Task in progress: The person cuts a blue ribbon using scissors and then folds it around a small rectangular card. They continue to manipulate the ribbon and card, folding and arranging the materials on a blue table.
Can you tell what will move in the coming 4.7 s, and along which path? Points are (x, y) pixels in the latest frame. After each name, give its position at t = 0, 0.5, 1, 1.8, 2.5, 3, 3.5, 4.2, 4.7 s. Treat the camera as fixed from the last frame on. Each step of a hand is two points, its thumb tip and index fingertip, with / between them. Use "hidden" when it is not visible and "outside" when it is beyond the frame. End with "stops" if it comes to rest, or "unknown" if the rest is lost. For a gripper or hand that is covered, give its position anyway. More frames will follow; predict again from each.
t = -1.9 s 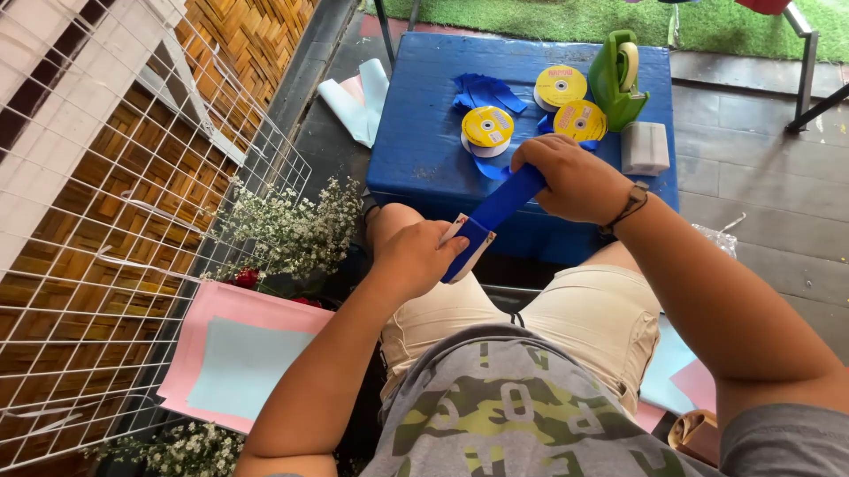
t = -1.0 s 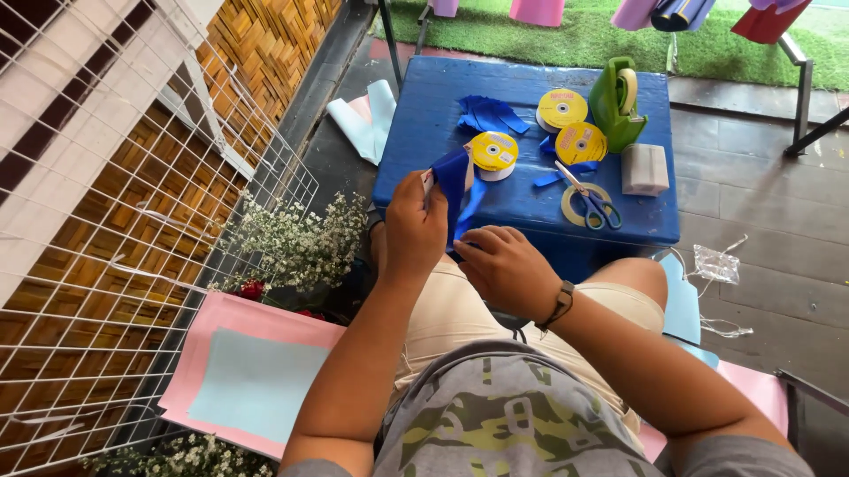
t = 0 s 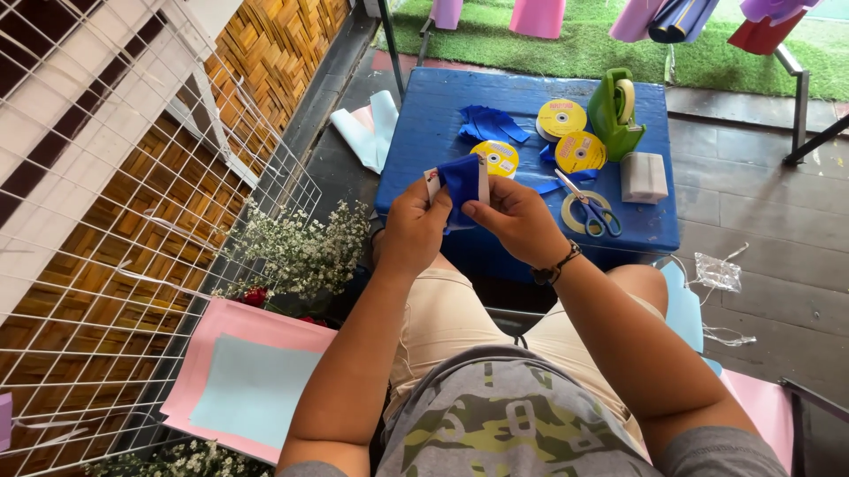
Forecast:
small floral card: (458, 187) (468, 189) (457, 189) (442, 172) (418, 157) (439, 172) (444, 174) (454, 174) (432, 158)
blue satin ribbon: (460, 186) (471, 188) (461, 186) (447, 179) (422, 163) (439, 172) (445, 174) (453, 173) (433, 164)
left hand: (446, 181)/(456, 201) (451, 190)/(443, 183) (451, 162)/(471, 180) (426, 155)/(445, 179) (393, 155)/(414, 153) (405, 151)/(425, 127) (435, 176)/(439, 156) (462, 183)/(449, 217) (440, 169)/(440, 201)
right hand: (467, 209)/(464, 196) (470, 195)/(471, 205) (456, 213)/(458, 211) (468, 234)/(488, 234) (451, 238)/(460, 177) (450, 195)/(448, 206) (457, 197)/(453, 207) (467, 202)/(470, 210) (476, 210)/(473, 184)

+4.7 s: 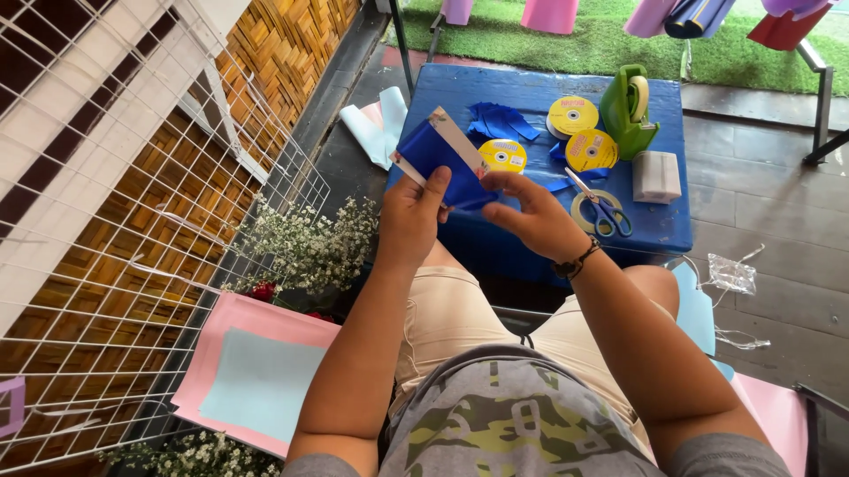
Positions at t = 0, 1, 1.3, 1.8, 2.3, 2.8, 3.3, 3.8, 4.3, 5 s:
small floral card: (439, 158) (444, 181) (443, 186) (442, 188) (453, 193) (457, 197) (458, 199) (459, 200) (503, 216) (523, 227)
blue-handled scissors: (594, 201) (594, 201) (597, 195) (605, 194) (527, 244) (523, 229) (521, 227) (523, 227) (593, 178) (585, 195)
blue satin ribbon: (440, 163) (444, 186) (445, 188) (446, 192) (457, 197) (459, 202) (460, 203) (462, 204) (501, 218) (521, 227)
left hand: (447, 169)/(447, 201) (468, 190)/(464, 193) (469, 187)/(470, 190) (466, 190)/(463, 181) (480, 193)/(474, 185) (484, 198)/(474, 189) (486, 202)/(474, 191) (487, 202)/(478, 191) (520, 234)/(518, 215) (520, 242)/(522, 236)
right hand: (484, 210)/(481, 184) (570, 190)/(571, 173) (606, 236)/(608, 226) (602, 231)/(609, 211) (526, 305)/(504, 277) (502, 280)/(495, 253) (499, 278)/(494, 253) (499, 279)/(498, 257) (539, 241)/(552, 211) (528, 245)/(545, 223)

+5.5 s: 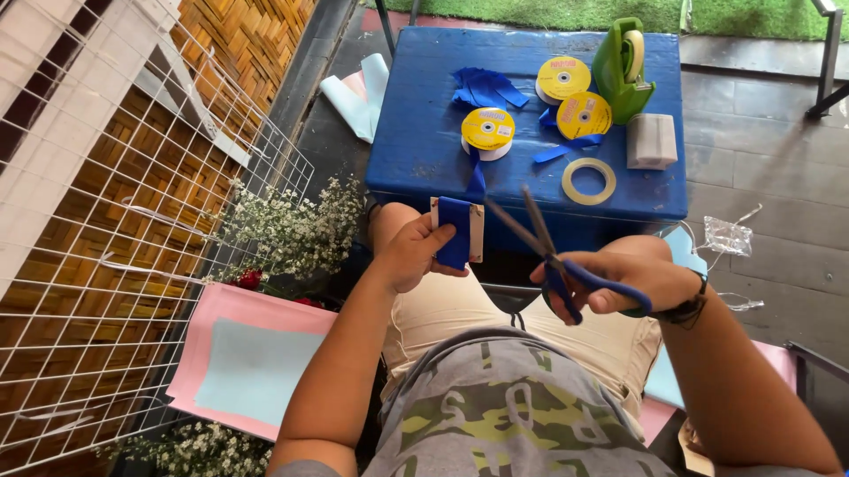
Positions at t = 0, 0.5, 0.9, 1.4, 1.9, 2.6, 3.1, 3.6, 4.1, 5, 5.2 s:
small floral card: (458, 231) (464, 247) (461, 251) (484, 270) (493, 275) (489, 278) (485, 271) (500, 221) (505, 216) (492, 255) (500, 258)
blue-handled scissors: (553, 261) (553, 274) (556, 282) (543, 284) (544, 287) (543, 290) (533, 283) (565, 223) (564, 222) (517, 230) (521, 214)
blue satin ribbon: (454, 232) (458, 248) (455, 250) (480, 270) (489, 275) (485, 276) (482, 270) (498, 222) (502, 217) (497, 261) (497, 261)
left hand: (456, 227)/(462, 225) (455, 243)/(470, 238) (452, 246)/(469, 245) (484, 266)/(489, 270) (493, 268)/(476, 286) (486, 268)/(476, 286) (485, 262)/(475, 278) (503, 216)/(511, 208) (500, 213)/(503, 198) (519, 286)/(518, 258) (509, 267)/(502, 272)
right hand: (591, 306)/(548, 295) (597, 304)/(538, 301) (601, 313)/(546, 313) (589, 316)/(563, 319) (586, 320)/(567, 325) (568, 327)/(567, 330) (557, 319)/(541, 319) (520, 258)/(536, 219) (516, 242)/(535, 218) (519, 262)/(511, 228) (519, 259)/(517, 221)

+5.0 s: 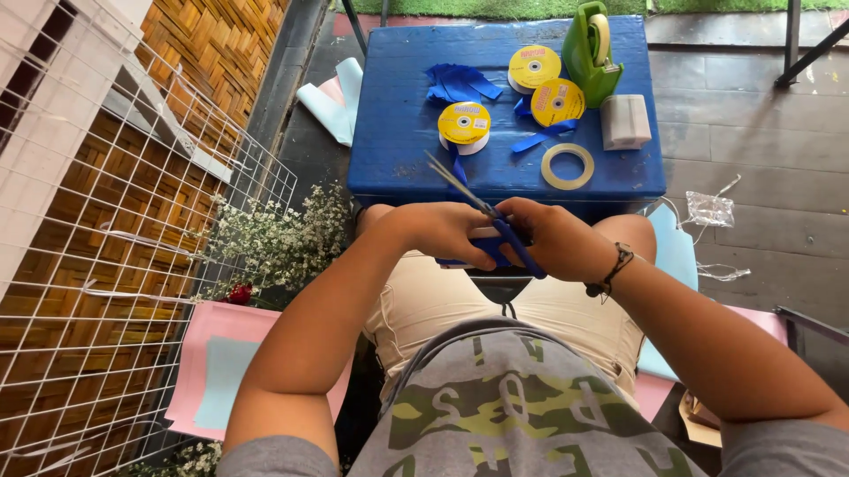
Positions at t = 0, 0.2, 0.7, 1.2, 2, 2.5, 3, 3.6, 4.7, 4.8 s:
small floral card: (475, 246) (483, 248) (455, 236) (468, 251) (492, 276) (492, 278) (496, 291) (461, 246) (465, 217) (466, 220)
blue-handled scissors: (497, 219) (500, 203) (577, 276) (582, 285) (553, 287) (549, 294) (541, 287) (571, 173) (561, 155) (561, 155)
blue satin ribbon: (480, 252) (480, 252) (457, 236) (471, 251) (494, 277) (493, 278) (503, 290) (460, 248) (481, 209) (481, 210)
left hand: (503, 274)/(502, 247) (492, 256)/(487, 262) (461, 239)/(480, 232) (474, 257)/(493, 252) (514, 292)/(515, 294) (512, 291)/(496, 300) (507, 300)/(490, 307) (474, 241)/(479, 240) (485, 201)/(479, 195) (473, 212)/(472, 205)
right hand: (502, 251)/(491, 218) (502, 248)/(496, 210) (642, 322)/(562, 306) (648, 322)/(563, 318) (609, 329)/(564, 326) (593, 337)/(554, 335) (570, 339)/(544, 328) (579, 203)/(582, 179) (486, 215)/(485, 215) (488, 216)/(486, 215)

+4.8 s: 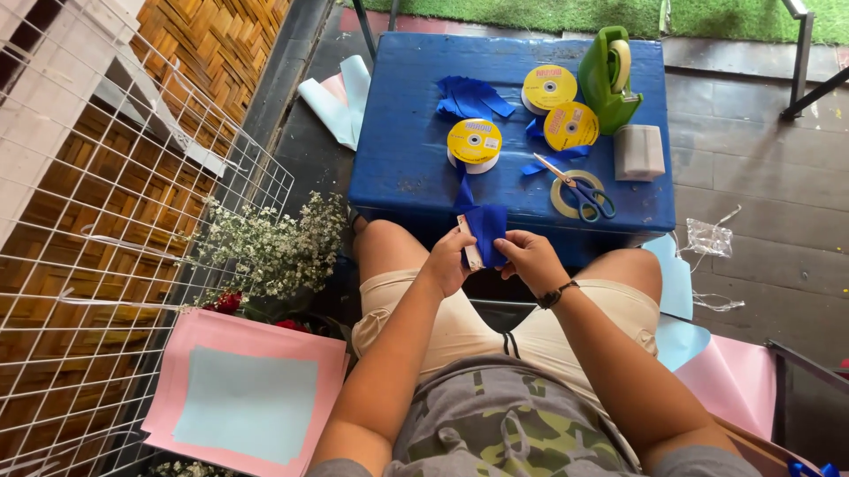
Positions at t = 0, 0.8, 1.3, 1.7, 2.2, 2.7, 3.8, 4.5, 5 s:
small floral card: (471, 244) (491, 224) (523, 191) (527, 187) stops
blue satin ribbon: (487, 235) (452, 231) (439, 245) (440, 241) (466, 237) (465, 234) (458, 243) (462, 248) (464, 249)
left hand: (479, 235)/(477, 227) (459, 230)/(455, 222) (448, 243)/(444, 231) (449, 235)/(444, 227) (454, 223)/(473, 221) (462, 230)/(465, 218) (443, 208)/(441, 196) (453, 214)/(452, 200) (469, 226)/(456, 202)
right hand: (494, 242)/(492, 240) (520, 230)/(520, 227) (547, 195)/(547, 192) (555, 190)/(555, 183) (508, 238)/(504, 219) (464, 266)/(464, 242) (492, 263)/(482, 261) (477, 287)/(484, 271) (479, 288)/(487, 274)

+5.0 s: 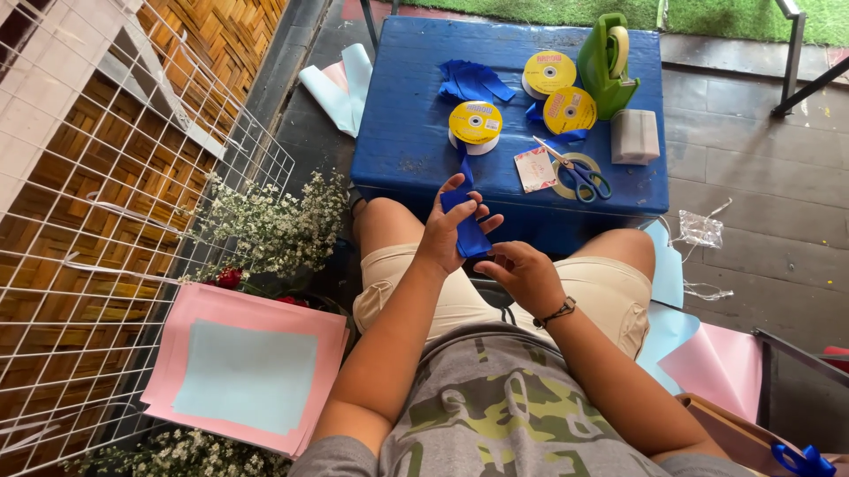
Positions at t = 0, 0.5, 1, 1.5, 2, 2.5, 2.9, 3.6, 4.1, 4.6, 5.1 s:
blue satin ribbon: (467, 225) (465, 224) (467, 224) (469, 224) (471, 227) (474, 225) (473, 227) (478, 231) (491, 206) (471, 145) (478, 57)
left hand: (473, 202)/(460, 179) (468, 200)/(465, 178) (475, 214)/(467, 176) (472, 206)/(466, 176) (472, 201)/(463, 173) (473, 200)/(470, 172) (466, 193)/(468, 177) (478, 200)/(475, 188) (492, 208)/(491, 204) (470, 144)/(466, 147) (478, 56)/(468, 61)
right hand: (480, 265)/(489, 253) (480, 265)/(489, 256) (479, 263)/(484, 257) (479, 259)/(479, 259) (486, 250)/(479, 256) (489, 249)/(485, 261) (485, 257)/(480, 267) (489, 252)/(483, 262) (509, 229)/(501, 237) (505, 236)/(504, 242) (516, 225)/(506, 235)

